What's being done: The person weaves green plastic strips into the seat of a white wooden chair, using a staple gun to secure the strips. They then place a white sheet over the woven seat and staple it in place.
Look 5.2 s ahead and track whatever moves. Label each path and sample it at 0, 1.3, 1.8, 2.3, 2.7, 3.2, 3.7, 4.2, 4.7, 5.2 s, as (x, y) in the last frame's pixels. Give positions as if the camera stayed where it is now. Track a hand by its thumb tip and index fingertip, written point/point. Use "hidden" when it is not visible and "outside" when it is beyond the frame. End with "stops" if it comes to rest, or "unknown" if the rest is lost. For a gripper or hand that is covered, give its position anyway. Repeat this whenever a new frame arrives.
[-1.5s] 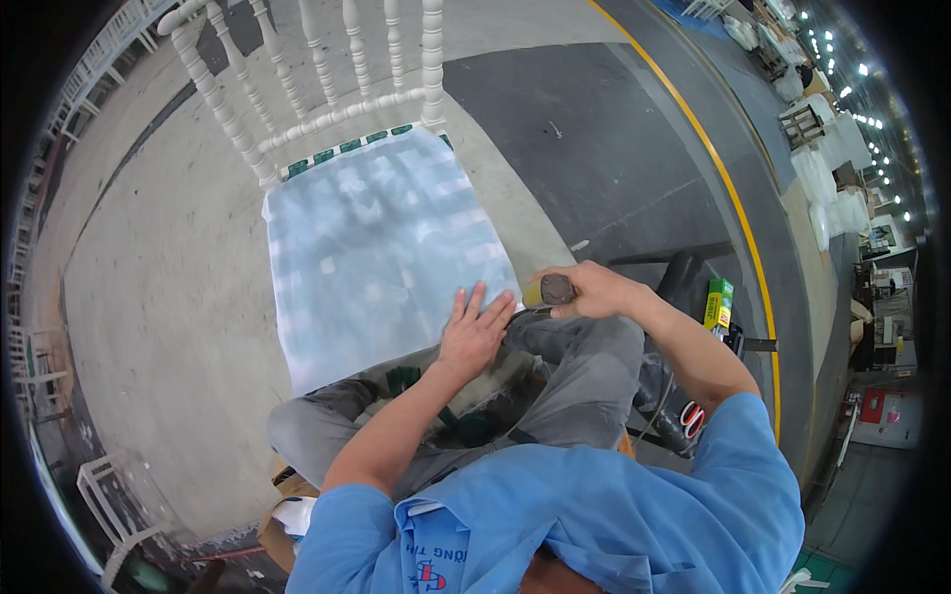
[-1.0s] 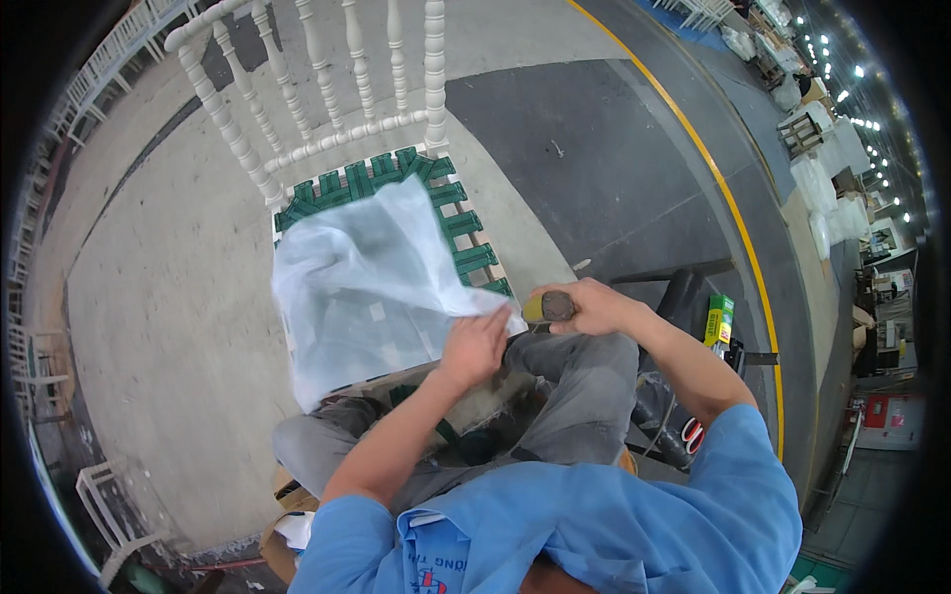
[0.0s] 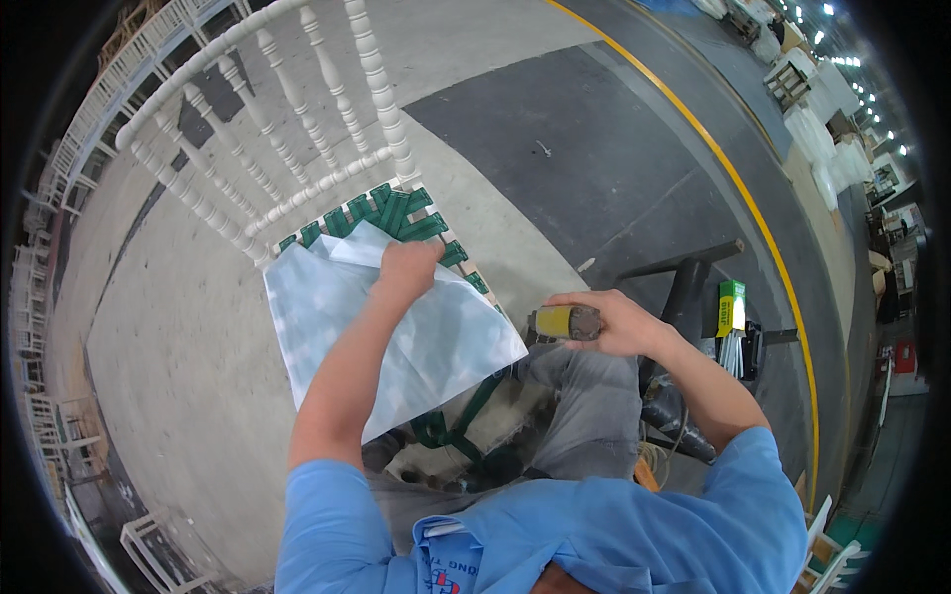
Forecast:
yellow pneumatic staple gun: (565, 322) (567, 304) (539, 286) (511, 289) (490, 253) (476, 212) (466, 193) (451, 180) (438, 163) (431, 168)
thin white fabric sheet: (392, 330) (393, 301) (388, 303) (384, 308) stops
left hand: (423, 262)/(434, 258) (401, 174)/(396, 171) (460, 271)/(448, 239) (464, 269)/(451, 237) (461, 269)/(451, 237) (436, 239)/(432, 211) (434, 228)/(430, 201) (428, 221)/(425, 196) (426, 213)/(419, 191) (426, 213)/(419, 191)
right hand: (573, 347)/(550, 301) (570, 327)/(558, 282) (551, 307)/(520, 268) (528, 303)/(488, 281) (506, 267)/(470, 245) (487, 235)/(458, 210) (475, 215)/(452, 192) (458, 200)/(449, 184) (430, 185)/(439, 175) (425, 190)/(434, 175)

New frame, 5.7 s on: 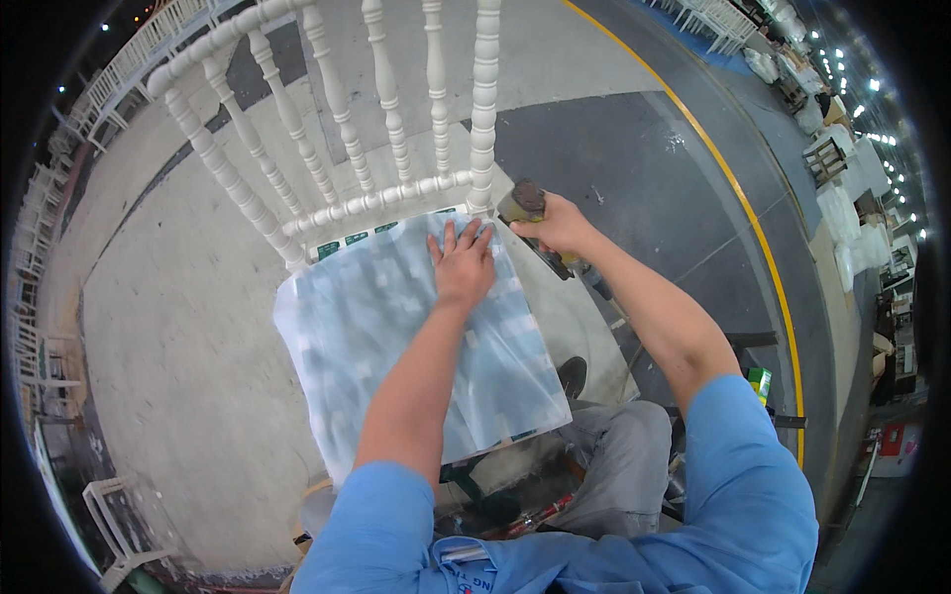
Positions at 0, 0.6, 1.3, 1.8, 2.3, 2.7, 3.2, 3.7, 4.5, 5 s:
yellow pneumatic staple gun: (525, 205) (789, 499) (750, 550) (736, 504) (663, 345) (629, 326) (602, 368) (563, 407) (486, 471) (578, 499)
thin white fabric sheet: (416, 342) (406, 329) (439, 302) (440, 322) (444, 320) (439, 322) (445, 319) (449, 319) (435, 315) (440, 322)
white wooden chair with green webbing: (386, 238) (373, 240) (364, 238) stops
left hand: (482, 248)/(481, 224) (308, 416)/(307, 423) (411, 423)/(414, 427) (437, 449)/(444, 447) (429, 450)/(430, 463) stops
right hand: (510, 227)/(520, 212) (752, 441)/(768, 389) (720, 494)/(722, 473) (701, 458)/(702, 445) (626, 333)/(630, 328) (601, 324)/(605, 321) (574, 364)/(581, 354) (542, 398)/(549, 386) (483, 465)/(492, 436) (558, 461)/(563, 440)

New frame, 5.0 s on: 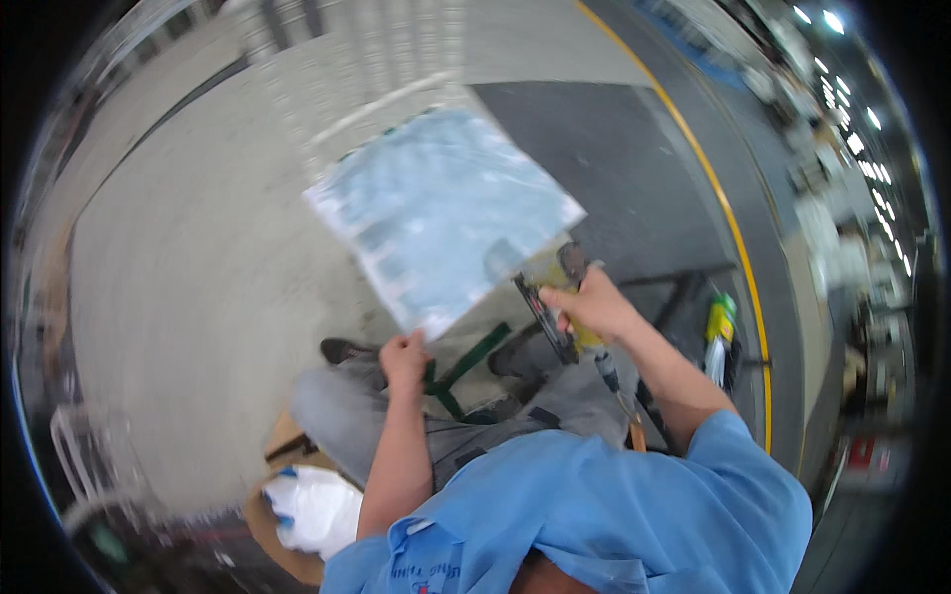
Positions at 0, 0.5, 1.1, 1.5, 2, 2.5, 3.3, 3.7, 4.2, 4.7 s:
yellow pneumatic staple gun: (562, 278) (702, 352) (691, 354) stops
thin white fabric sheet: (441, 212) (433, 216) (421, 219) (427, 230) (406, 231) (411, 226) (418, 217) (420, 209) (417, 214) (418, 221)
white wooden chair with green webbing: (391, 141) (391, 141) (366, 152) (350, 183) (312, 236) (315, 228) stops
left hand: (418, 327)/(419, 345) (356, 309)/(347, 308) (351, 242)/(373, 246) (373, 291)/(394, 284) (398, 322)/(398, 338) (343, 300)/(355, 319) (319, 282)/(325, 282) (319, 272)/(324, 267) (319, 293)/(326, 291) (326, 316)/(319, 312)
right hand: (541, 293)/(544, 287) (693, 344)/(687, 349) (596, 299)/(592, 293) (489, 252)/(490, 265) (502, 287)/(509, 271) (515, 306)/(527, 294) (521, 294)/(517, 271) (517, 279)/(515, 264) (525, 286)/(524, 280) (526, 300)/(521, 294)

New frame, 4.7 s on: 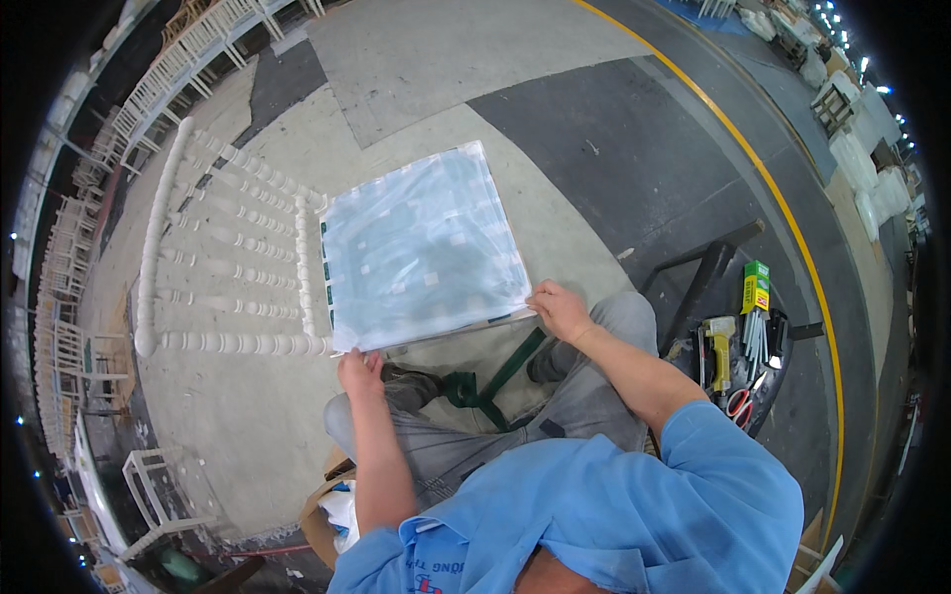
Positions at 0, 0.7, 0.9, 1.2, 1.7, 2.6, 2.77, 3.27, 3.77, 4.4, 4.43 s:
yellow pneumatic staple gun: (718, 339) (718, 339) (718, 339) (718, 339) (718, 339) (718, 300) (645, 253) (541, 289) (558, 271) (644, 314) (643, 314)
left hand: (355, 345)/(351, 342) (519, 311)/(518, 308) (522, 309)/(521, 307) (519, 312)/(520, 307) (521, 324)/(530, 306) (520, 343)/(529, 312) (512, 348)/(523, 315) (521, 347)/(531, 313) (475, 339)/(455, 312) (377, 318)/(380, 334) (375, 317)/(379, 333)
right hand: (535, 306)/(529, 301) (536, 310)/(529, 297) (538, 310)/(533, 302) (534, 309)/(532, 305) (540, 313)/(538, 307) (703, 320)/(717, 282) (640, 281)/(639, 244) (565, 309)/(536, 289) (572, 301)/(549, 266) (632, 338)/(628, 291) (630, 340)/(627, 293)

